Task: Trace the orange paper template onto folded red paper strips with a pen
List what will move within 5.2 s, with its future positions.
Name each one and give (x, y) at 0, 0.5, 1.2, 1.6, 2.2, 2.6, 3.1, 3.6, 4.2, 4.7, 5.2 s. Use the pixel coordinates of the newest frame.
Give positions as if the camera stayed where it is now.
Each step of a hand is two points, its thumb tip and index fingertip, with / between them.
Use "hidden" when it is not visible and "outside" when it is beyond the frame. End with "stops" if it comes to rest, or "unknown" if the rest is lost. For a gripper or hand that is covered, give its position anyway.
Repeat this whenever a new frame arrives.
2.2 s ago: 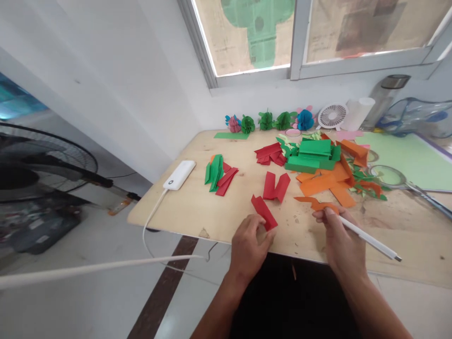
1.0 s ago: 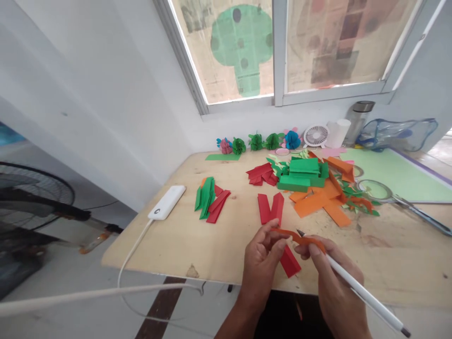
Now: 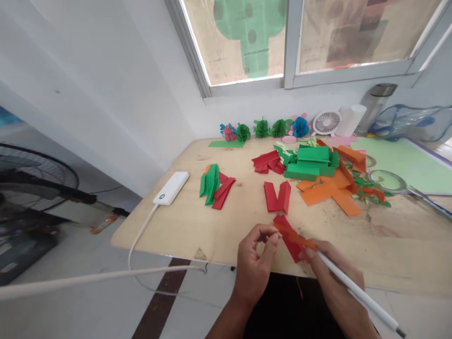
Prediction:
white pen: (355, 287) (372, 282) (369, 276) (367, 275) (355, 284) (351, 279) (340, 282) (341, 271) (324, 261) (314, 259) (311, 258)
orange paper template: (298, 240) (313, 229) (314, 227) (313, 228) (302, 233) (293, 246) (296, 240) (298, 235) (292, 235) stops
folded red paper strip: (290, 239) (293, 235) (285, 226) (292, 237) stops
left hand: (277, 236)/(280, 236) (300, 265)/(290, 235) (291, 256)/(293, 234) (297, 268)/(302, 251) (303, 235)/(297, 239) (294, 243)/(286, 248) (299, 242)/(291, 247) (284, 233)/(288, 237) (286, 245)/(290, 244) stops
right hand: (307, 248)/(302, 249) (323, 241)/(320, 247) (324, 238)/(320, 247) (323, 239)/(318, 249) (313, 247)/(306, 248) (319, 250)/(314, 240) (305, 252)/(303, 246) (308, 243)/(309, 233) (299, 238)/(299, 234) (298, 235)/(296, 234) (299, 234)/(295, 232)

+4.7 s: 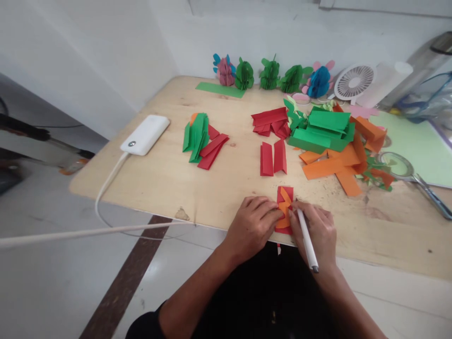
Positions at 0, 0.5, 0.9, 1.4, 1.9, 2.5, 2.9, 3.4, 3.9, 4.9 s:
white pen: (306, 236) (302, 235) (302, 233) (287, 218) (299, 242) (295, 241) stops
left hand: (278, 220)/(285, 216) (277, 219)/(283, 217) (278, 220)/(283, 217) (279, 220)/(284, 217) (279, 221)/(283, 218) (277, 214)/(282, 209) (278, 215)/(282, 208) (278, 216)/(282, 209) (280, 207)/(282, 200) (279, 209)/(278, 207)
right hand: (294, 211)/(291, 209) (294, 210)/(290, 207) (294, 209)/(290, 208) (292, 210)/(291, 201) (294, 222)/(285, 212) (295, 224)/(284, 215) stops

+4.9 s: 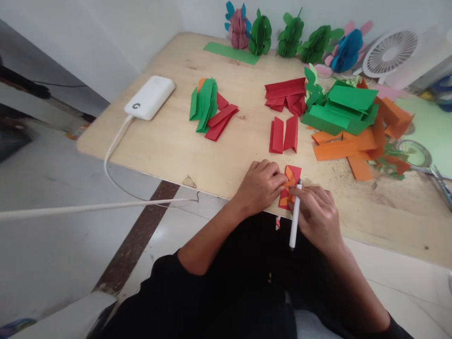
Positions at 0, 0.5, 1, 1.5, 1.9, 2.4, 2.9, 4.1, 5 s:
left hand: (285, 186)/(283, 185) (285, 186)/(282, 185) (284, 186)/(282, 186) (283, 194)/(282, 192) (283, 206)/(281, 201) (280, 203)/(278, 204) (282, 203)/(279, 201) (272, 220)/(279, 217) (274, 220)/(280, 217)

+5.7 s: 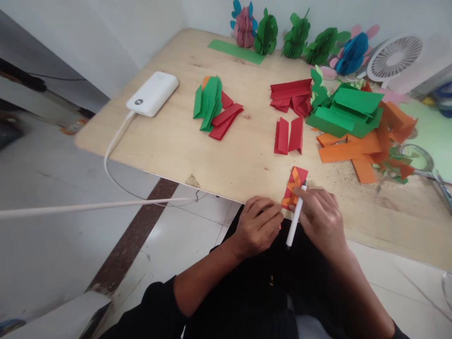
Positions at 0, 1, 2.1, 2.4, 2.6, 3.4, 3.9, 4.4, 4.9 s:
left hand: (279, 222)/(285, 219) (281, 224)/(286, 220) (281, 221)/(287, 218) (284, 207)/(291, 202) (286, 207)/(292, 202) (288, 193)/(293, 190) (288, 194)/(292, 188) (288, 194)/(289, 194) (289, 193)/(290, 193)

